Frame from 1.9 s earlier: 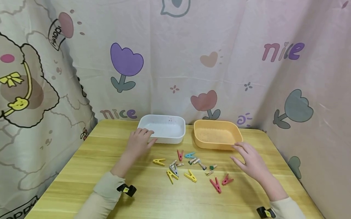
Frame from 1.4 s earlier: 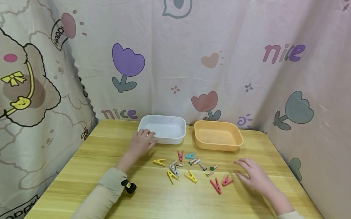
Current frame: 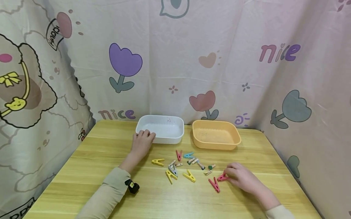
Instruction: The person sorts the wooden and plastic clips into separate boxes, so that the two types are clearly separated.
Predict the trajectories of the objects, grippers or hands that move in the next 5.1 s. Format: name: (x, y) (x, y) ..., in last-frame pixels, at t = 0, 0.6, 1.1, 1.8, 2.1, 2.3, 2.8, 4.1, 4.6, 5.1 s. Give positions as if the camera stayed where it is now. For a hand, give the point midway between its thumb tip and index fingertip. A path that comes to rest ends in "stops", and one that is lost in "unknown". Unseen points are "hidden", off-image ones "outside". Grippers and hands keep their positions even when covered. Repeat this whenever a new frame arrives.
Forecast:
red plastic clip: (223, 178) (221, 176) (217, 163) (205, 145) (201, 139) (198, 135) (188, 127) (175, 121) (174, 121) (174, 128)
right hand: (223, 179) (223, 178) (219, 165) (206, 147) (201, 141) (198, 137) (188, 129) (174, 123) stops

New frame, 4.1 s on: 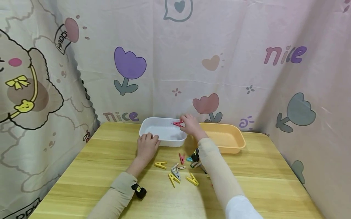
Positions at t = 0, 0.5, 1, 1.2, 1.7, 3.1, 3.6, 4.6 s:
red plastic clip: (178, 123) (177, 123) (177, 131) stops
right hand: (177, 126) (176, 124) (178, 123) (179, 123) (183, 125) (215, 147) (221, 164) (212, 186)

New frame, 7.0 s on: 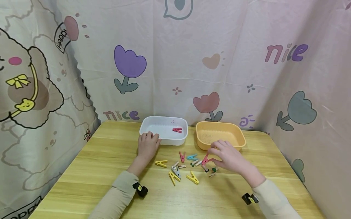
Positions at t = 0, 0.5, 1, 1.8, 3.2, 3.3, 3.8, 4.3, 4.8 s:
red plastic clip: (206, 161) (200, 148) (195, 139) (184, 130) (176, 128) (176, 128) (174, 135) stops
right hand: (206, 159) (201, 148) (196, 139) (186, 131) (175, 131) (175, 130) (175, 128) (178, 129) (182, 133)

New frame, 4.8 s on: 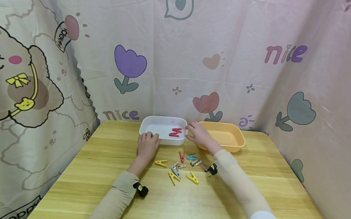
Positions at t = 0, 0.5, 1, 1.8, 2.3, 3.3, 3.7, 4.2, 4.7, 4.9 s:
blue plastic clip: (191, 157) (191, 157) (191, 157) (190, 157) (190, 157) (188, 149) (186, 145) (184, 137) (180, 130) (179, 128)
right hand: (182, 133) (187, 140) (190, 151) (190, 159) (189, 160) (186, 152) (184, 146) (182, 139) (179, 132) (177, 129)

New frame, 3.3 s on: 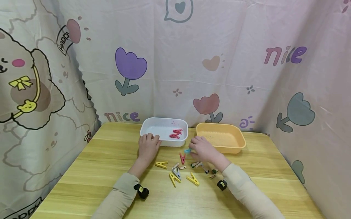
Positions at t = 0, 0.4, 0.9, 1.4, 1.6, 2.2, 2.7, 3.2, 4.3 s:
blue plastic clip: (188, 151) (186, 146) (184, 139) (181, 132) (179, 129) (175, 125) (172, 122) (171, 121) (168, 132)
right hand: (187, 153) (185, 147) (183, 140) (179, 133) (178, 131) (172, 126) (170, 123) (167, 122) (166, 120)

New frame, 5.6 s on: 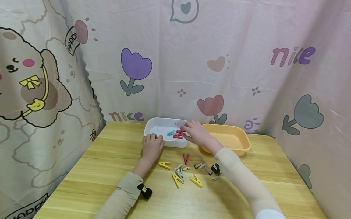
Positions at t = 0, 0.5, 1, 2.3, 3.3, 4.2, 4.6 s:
red plastic clip: (186, 159) (186, 159) (186, 159) (187, 160) (188, 150) (183, 137) (181, 132)
right hand: (179, 133) (179, 145) (180, 156) (182, 161) (185, 151) (179, 138) (178, 134)

